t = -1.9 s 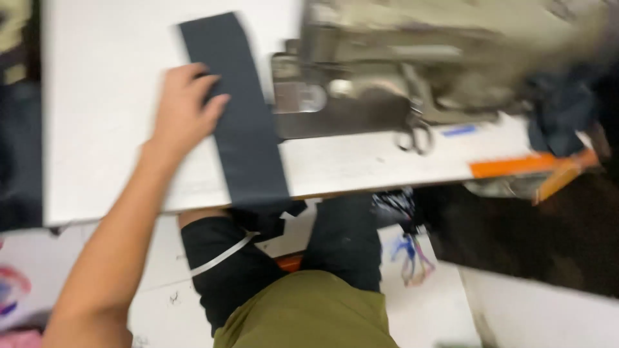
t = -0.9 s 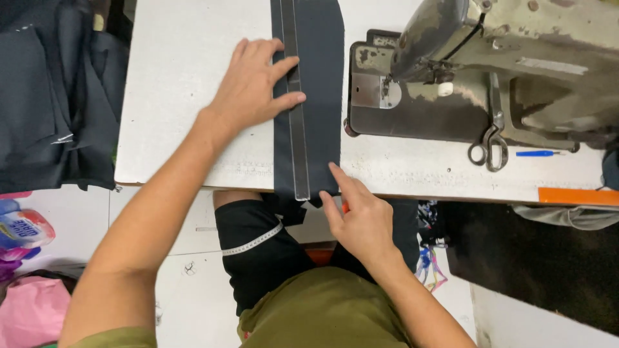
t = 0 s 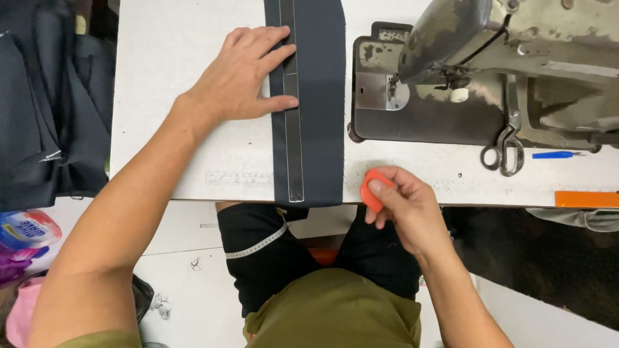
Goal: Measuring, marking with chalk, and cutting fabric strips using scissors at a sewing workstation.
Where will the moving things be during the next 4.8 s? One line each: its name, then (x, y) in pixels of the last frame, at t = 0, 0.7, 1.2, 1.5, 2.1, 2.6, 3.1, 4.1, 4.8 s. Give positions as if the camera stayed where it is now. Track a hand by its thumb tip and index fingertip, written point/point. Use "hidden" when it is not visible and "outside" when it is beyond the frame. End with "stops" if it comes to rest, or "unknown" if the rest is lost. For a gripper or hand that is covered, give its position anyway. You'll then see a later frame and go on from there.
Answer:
dark navy fabric strip: (314, 102) (314, 102) (314, 102) (314, 102) (304, 108) (303, 97) (303, 97) (303, 97) (302, 107)
long dark metal ruler: (292, 95) (290, 90) (290, 90) (290, 90) (287, 64) (292, 99) (290, 117) (290, 117) (291, 106)
orange tailor's chalk: (375, 190) (317, 112) (307, 51) (297, 4) (305, 72) (307, 41) (309, 11) hidden (310, 84)
left hand: (299, 102)/(293, 48) (297, 109)/(290, 43) (297, 108)/(290, 44) (296, 109)/(290, 44) (292, 88)/(286, 28) (302, 106)/(288, 38) (299, 135)/(289, 69) (299, 142)/(289, 70) unknown
right hand: (372, 184)/(365, 181) (317, 118)/(317, 118) (311, 56)/(314, 58) (310, 15)/(316, 21) (305, 72)/(315, 79) (317, 37)/(326, 44) outside/(323, 11) (311, 47)/(319, 57) (310, 85)/(318, 93)

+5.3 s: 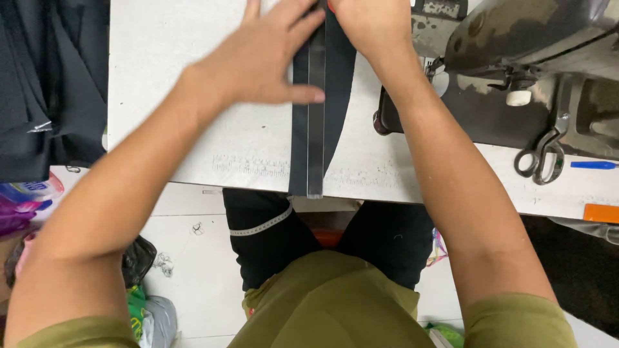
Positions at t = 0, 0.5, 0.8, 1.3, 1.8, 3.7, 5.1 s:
dark navy fabric strip: (331, 77) (331, 77) (331, 77) outside hidden outside outside
dark navy fabric strip: hidden hidden hidden (298, 162) (285, 129) (350, 95) (349, 100)
long dark metal ruler: (316, 77) (315, 96) (315, 96) (309, 97) (311, 122) (418, 71) (330, 135)
orange tailor's chalk: (337, 40) (334, 19) (334, 244) (328, 32) hidden (368, 229) hidden
left hand: (328, 100)/(323, 8) (325, 122)/(318, 36) (325, 121)/(321, 36) (321, 130)/(315, 40) (321, 155)/(311, 75) outside (339, 136)/(331, 68)

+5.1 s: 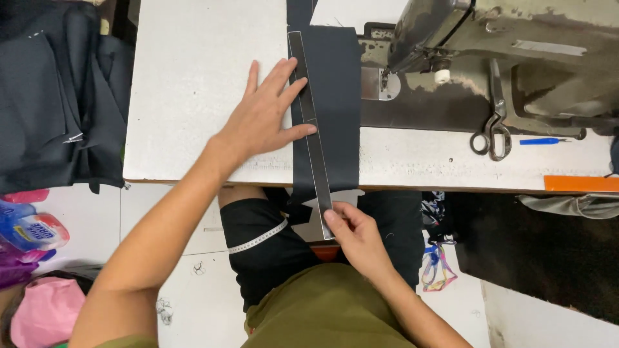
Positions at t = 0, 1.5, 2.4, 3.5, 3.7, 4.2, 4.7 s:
long dark metal ruler: (311, 135) (307, 111) (307, 111) (301, 120) stops
orange tailor's chalk: hidden (324, 145) (321, 35) (317, 52) (322, 40) (322, 37) (323, 34)
left hand: (317, 130)/(305, 79) (311, 117)/(307, 50) (311, 117)/(304, 50) unknown
right hand: (328, 214)/(319, 211) (325, 149)/(323, 153) (324, 32)/(323, 46) (325, 46)/(336, 46) (324, 38)/(326, 45) (327, 56)/(327, 63) (326, 29)/(330, 38)

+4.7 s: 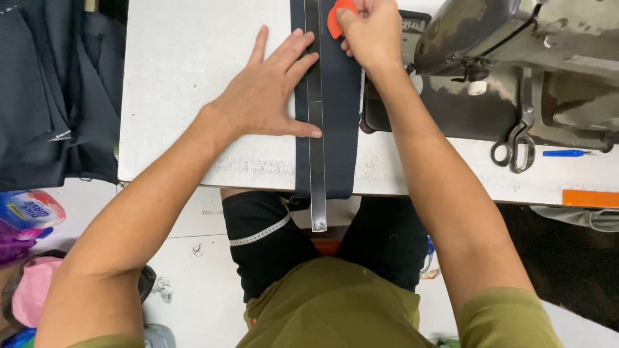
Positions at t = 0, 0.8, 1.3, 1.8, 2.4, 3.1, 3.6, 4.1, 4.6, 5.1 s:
dark navy fabric strip: (335, 102) (335, 102) (330, 92) (329, 99) (329, 99) (329, 99) (329, 99) (329, 99) (343, 84) (353, 131)
long dark metal ruler: (315, 116) (315, 116) (314, 90) (314, 110) (314, 133) (314, 133) (314, 133) (408, 205) (471, 110) (455, 143)
orange tailor's chalk: (341, 17) (333, 69) (334, 141) (334, 48) (346, 78) (333, 56) (335, 258) (452, 299) (474, 134) (455, 121)
large metal scissors: (521, 128) (521, 128) (521, 128) (521, 128) (521, 128) (521, 128) (521, 128) (521, 128) (521, 128) (517, 158)
left hand: (324, 137)/(316, 51) (321, 138)/(316, 54) (323, 114)/(319, 27) unknown
right hand: (345, 12)/(349, 23) (339, 76)/(346, 80) (335, 141)/(336, 149) (340, 51)/(341, 56) (348, 74)/(346, 81) (340, 54)/(342, 61) (339, 245)/(341, 255) (449, 295)/(451, 260) (493, 130)/(504, 114) (509, 184)/(515, 180)

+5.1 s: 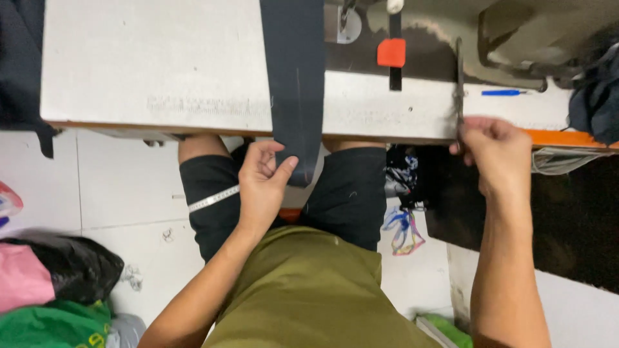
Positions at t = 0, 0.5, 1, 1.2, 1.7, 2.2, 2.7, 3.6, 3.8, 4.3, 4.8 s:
dark navy fabric strip: (295, 72) (332, 126) (337, 130) (337, 130) (338, 132) (335, 133) (334, 131) (316, 102) (324, 106) (321, 109) (317, 109)
large metal scissors: (459, 102) (359, 231) (356, 225) (355, 225) (352, 218) (349, 216) (349, 212) (326, 221) (338, 231) (339, 240) (338, 218)
left hand: (289, 161)/(278, 150) (335, 191)/(333, 168) (344, 195)/(341, 170) (344, 192)/(341, 172) (343, 198)/(340, 172) (340, 197)/(335, 167) (341, 195)/(339, 164) (312, 193)/(310, 171) (324, 204)/(322, 181) (322, 223)/(318, 195) (323, 196)/(318, 167)
right hand: (455, 129)/(460, 126) (344, 269)/(350, 258) (341, 255)/(352, 257) (341, 253)/(353, 262) (337, 247)/(349, 252) (333, 245)/(346, 250) (331, 242)/(346, 247) (314, 254)/(334, 260) (324, 263)/(342, 268) (327, 274)/(353, 280) (325, 252)/(342, 252)

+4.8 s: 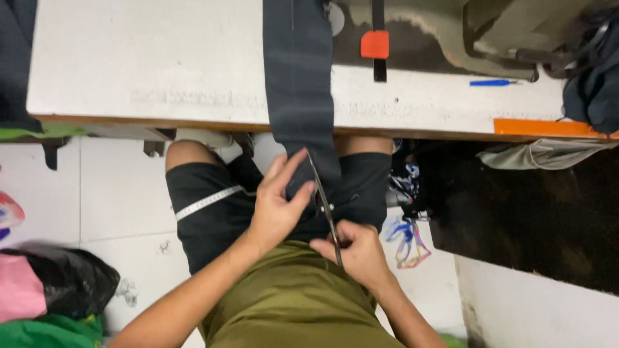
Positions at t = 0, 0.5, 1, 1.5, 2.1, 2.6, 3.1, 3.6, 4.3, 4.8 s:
dark navy fabric strip: (300, 92) (331, 108) (354, 132) (353, 124) (350, 118) (352, 114) (352, 116) (350, 117) (352, 109) (352, 109)
large metal scissors: (326, 208) (334, 222) (358, 223) (353, 226) (352, 218) (352, 215) (352, 208) stops
left hand: (310, 184)/(303, 153) (323, 197)/(317, 165) (354, 204)/(354, 173) (346, 188)/(348, 170) (347, 181)/(349, 160) (343, 182)/(343, 159) (346, 182)/(345, 154) (342, 186)/(339, 154) (341, 173)/(343, 152) (341, 171)/(345, 154)
right hand: (314, 244)/(332, 245) (323, 255)/(335, 259) (335, 258)/(346, 256) (336, 253)/(351, 266) (334, 246)/(348, 257) (336, 241)/(350, 255) (335, 237)/(348, 250) (330, 235)/(343, 245) stops

